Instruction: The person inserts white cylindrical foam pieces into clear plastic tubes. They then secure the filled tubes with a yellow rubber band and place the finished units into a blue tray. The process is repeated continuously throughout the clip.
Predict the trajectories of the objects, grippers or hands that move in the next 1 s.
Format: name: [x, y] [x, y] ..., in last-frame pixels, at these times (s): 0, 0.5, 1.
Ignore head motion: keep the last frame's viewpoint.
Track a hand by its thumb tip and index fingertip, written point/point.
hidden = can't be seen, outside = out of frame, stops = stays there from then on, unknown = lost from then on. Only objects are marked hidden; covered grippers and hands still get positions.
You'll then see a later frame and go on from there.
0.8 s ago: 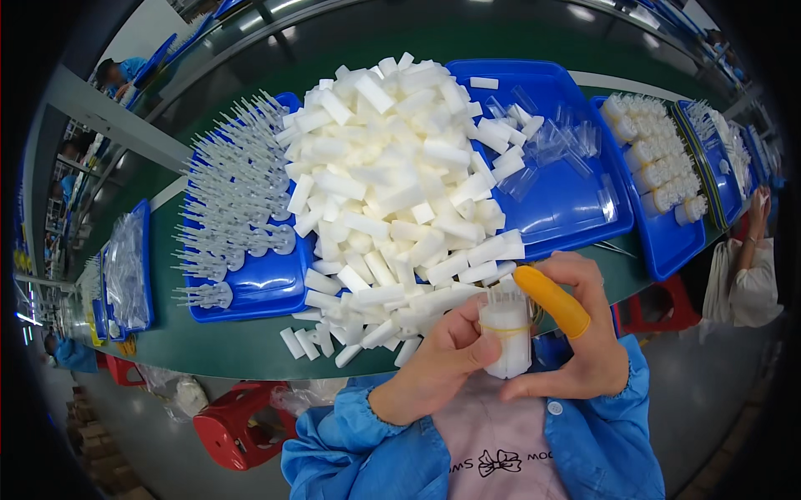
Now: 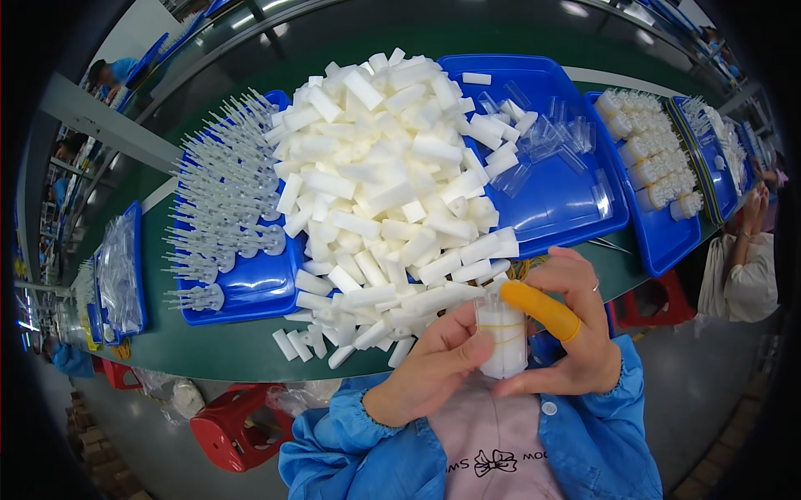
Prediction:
left hand: [489, 336]/[512, 302] [489, 326]/[512, 302] [498, 361]/[505, 309]
right hand: [499, 385]/[513, 298] [498, 382]/[515, 297] [520, 409]/[518, 295]

